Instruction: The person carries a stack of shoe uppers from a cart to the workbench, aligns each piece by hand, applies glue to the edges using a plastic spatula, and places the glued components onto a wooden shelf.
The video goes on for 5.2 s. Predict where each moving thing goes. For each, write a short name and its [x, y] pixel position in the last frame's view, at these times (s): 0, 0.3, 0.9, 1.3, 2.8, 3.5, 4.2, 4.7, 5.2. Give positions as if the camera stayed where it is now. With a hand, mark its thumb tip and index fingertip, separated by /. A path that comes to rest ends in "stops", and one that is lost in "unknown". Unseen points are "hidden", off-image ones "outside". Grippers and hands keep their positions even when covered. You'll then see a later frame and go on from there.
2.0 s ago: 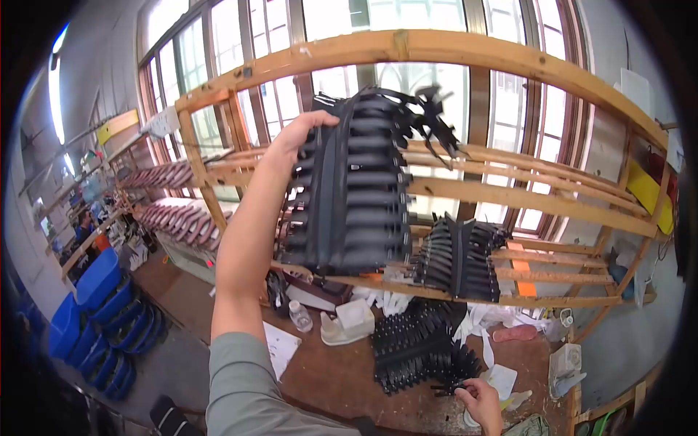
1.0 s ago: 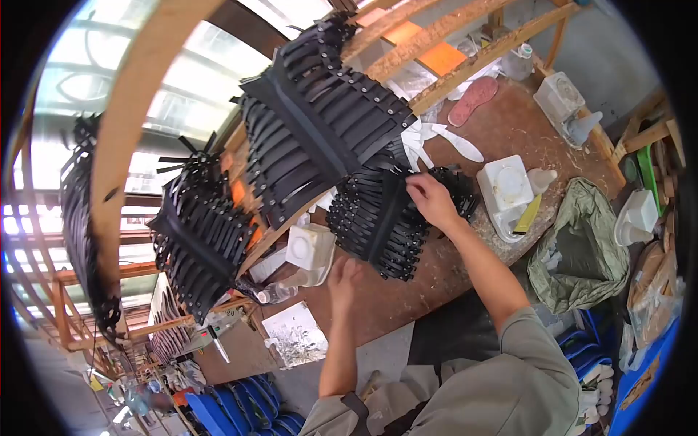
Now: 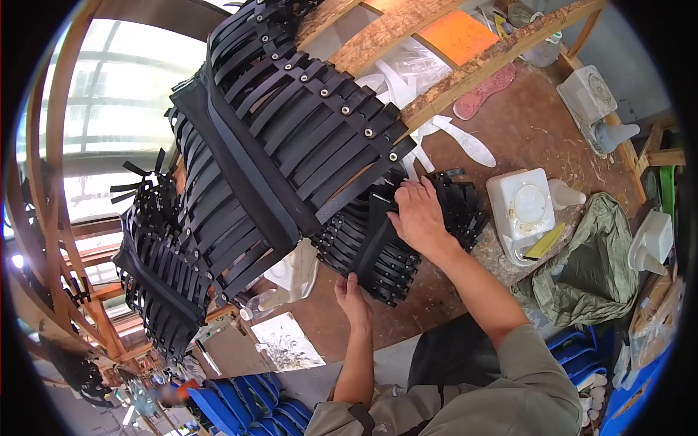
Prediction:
stack of black strappy shoe uppers: [371, 242] [366, 251] [367, 251] [370, 247] [429, 348] [417, 357] [421, 353] stops
left hand: [350, 275]/[346, 272] [349, 275]/[347, 275] [351, 273]/[348, 278] [351, 272]/[350, 270] [413, 362]/[400, 357] [412, 352]/[399, 348] [420, 340]/[409, 339] [409, 332]/[405, 328] [414, 330]/[406, 328]
right hand: [395, 212]/[402, 195] [386, 233]/[388, 219] [385, 231]/[384, 214] [390, 214]/[393, 195] [422, 329]/[425, 311] [420, 345]/[425, 341] [423, 341]/[419, 329] [433, 328]/[435, 328] [423, 320]/[431, 325]

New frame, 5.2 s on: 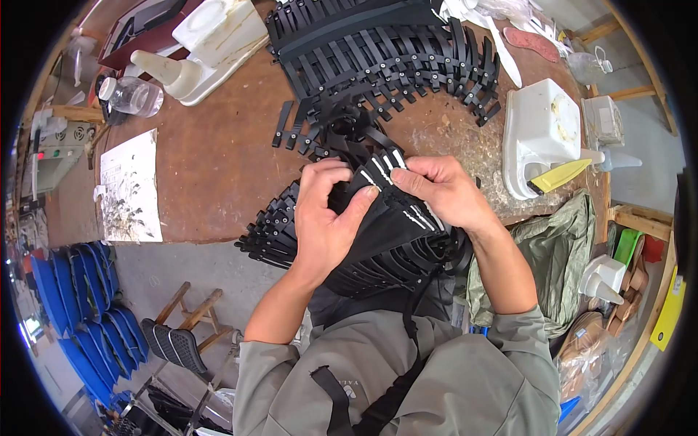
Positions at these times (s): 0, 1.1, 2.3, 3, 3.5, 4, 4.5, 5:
stack of black strappy shoe uppers: [365, 240] [372, 235] [390, 252] [461, 371] [482, 374] [482, 361] [482, 366] [483, 358]
left hand: [370, 189]/[354, 180] [376, 201]/[355, 193] [390, 213]/[380, 178] [459, 369]/[469, 331] [470, 364]/[481, 325] [457, 356]/[474, 303] [462, 353]/[474, 308] [464, 354]/[480, 309]
right hand: [397, 175]/[401, 195] [404, 181]/[410, 193] [406, 219]/[413, 208] [569, 334]/[575, 316] [537, 340]/[538, 330] [526, 323]/[537, 322] [546, 334]/[547, 310] [543, 318]/[542, 314]

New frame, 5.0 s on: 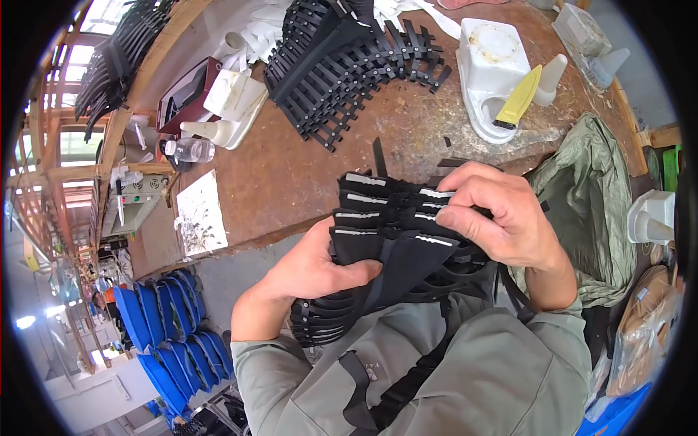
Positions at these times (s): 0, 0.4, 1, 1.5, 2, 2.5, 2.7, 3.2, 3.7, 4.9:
stack of black strappy shoe uppers: [387, 267] [399, 261] [392, 241] [412, 237] [415, 256] [422, 249] [422, 245] [424, 238] [427, 216] [414, 242]
yellow plastic glue spatula: [519, 97] [519, 97] [519, 97] [519, 97] [519, 97] [519, 97] [519, 97] [520, 97] [514, 107] [497, 176]
left hand: [379, 267]/[391, 225] [381, 258]/[395, 223] [379, 235]/[391, 200] [397, 238]/[409, 186] [403, 255]/[416, 193] [411, 243]/[425, 208] [410, 239]/[426, 204] [404, 235]/[424, 210] [417, 216]/[435, 197] [417, 232]/[433, 211]
right hand: [449, 220]/[450, 217] [450, 213]/[460, 211] [461, 196]/[455, 184] [475, 190]/[461, 175] [434, 179]/[409, 206] [459, 179]/[447, 172] [542, 130]/[530, 121] [517, 90]/[528, 87] [510, 108]/[509, 101] [487, 182]/[481, 168]

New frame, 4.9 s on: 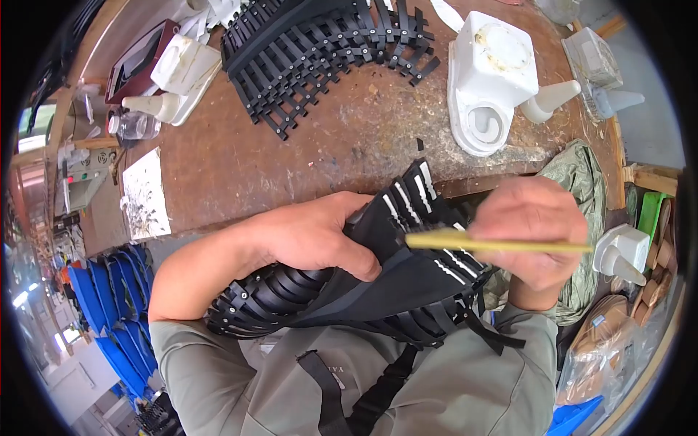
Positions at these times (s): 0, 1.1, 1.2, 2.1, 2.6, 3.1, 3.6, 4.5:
stack of black strappy shoe uppers: [371, 283] [372, 335] [372, 336] [370, 329] [377, 326] [355, 318] [372, 330] [369, 281]
yellow plastic glue spatula: [491, 243] [563, 163] [555, 246] [517, 203] [532, 192] [488, 307] [561, 196] [554, 154]
left hand: [375, 278]/[396, 243] [358, 337]/[394, 294] [354, 339]/[394, 288] [356, 326]/[384, 288] [363, 327]/[392, 280] [355, 314]/[376, 270] [351, 332]/[380, 298] [334, 288]/[353, 250]
right hand: [477, 250]/[474, 234] [553, 160]/[540, 144] [545, 247]/[534, 215] [508, 206]/[489, 184] [506, 218]/[497, 202] [477, 320]/[463, 299] [552, 197]/[537, 177] [549, 150]/[544, 143]

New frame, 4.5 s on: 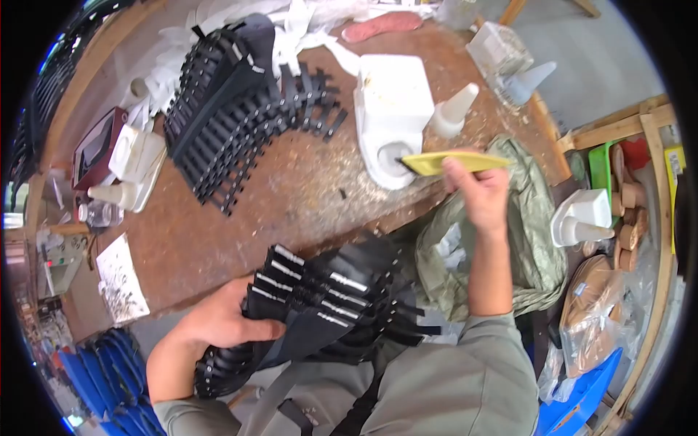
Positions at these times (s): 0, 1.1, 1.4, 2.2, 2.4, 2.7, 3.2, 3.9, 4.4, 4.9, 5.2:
stack of black strappy shoe uppers: [311, 322] [305, 316] [298, 325] [307, 350] [311, 350] [305, 350] [305, 339] [298, 316] [301, 335] [309, 344] [314, 367]
yellow plastic glue spatula: [453, 163] [367, 226] [444, 306] [387, 303] [405, 271] [451, 296] [478, 199] [429, 150] [451, 274] [473, 295] [418, 281]
left hand: [281, 332]/[292, 299] [287, 316]/[296, 281] [276, 326]/[289, 285] [286, 359]/[300, 313] [285, 360]/[299, 307] [280, 357]/[299, 308] [276, 351]/[286, 305] [273, 326]/[285, 287] [271, 345]/[284, 302] [279, 355]/[296, 311] [287, 371]/[306, 326]
right hand: [448, 162]/[444, 157] [353, 259]/[346, 244] [445, 315]/[421, 310] [387, 323]/[367, 299] [406, 302]/[382, 288] [472, 311]/[432, 300] [504, 185]/[477, 175] [425, 150]/[422, 149] [464, 295]/[436, 280] [456, 321]/[448, 307] [415, 293]/[392, 281]

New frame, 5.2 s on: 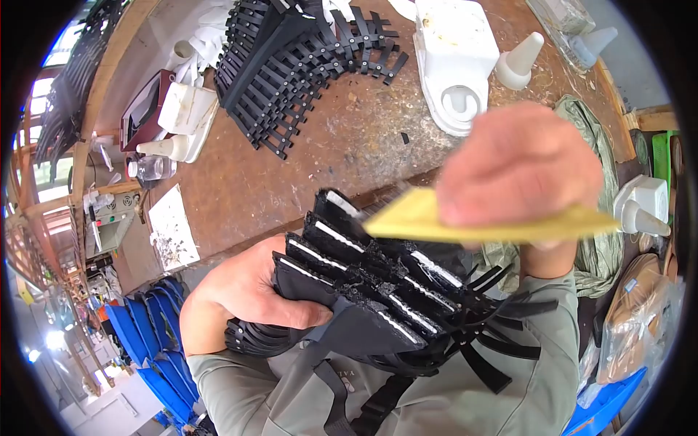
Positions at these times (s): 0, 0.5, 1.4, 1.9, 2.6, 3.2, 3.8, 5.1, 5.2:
stack of black strappy shoe uppers: [354, 318] [353, 316] [351, 309] [354, 306] [352, 302] [388, 348] [366, 358] hidden hidden
yellow plastic glue spatula: [485, 221] [513, 239] [499, 195] [514, 204] [560, 270] [498, 315] [563, 361] [504, 61] [517, 44]
left hand: [325, 319]/[353, 271] [324, 320]/[351, 276] [320, 315]/[347, 270] [312, 316]/[344, 257] [315, 315]/[334, 258] [361, 366]/[377, 307] [338, 373]/[357, 320] unknown
right hand: [481, 236]/[454, 219] [472, 253]/[430, 205] [511, 246]/[465, 237] [499, 280]/[465, 256] [544, 311]/[526, 292] [486, 356]/[478, 340] [525, 395]/[515, 379] [549, 59]/[563, 59] [533, 29]/[546, 35]

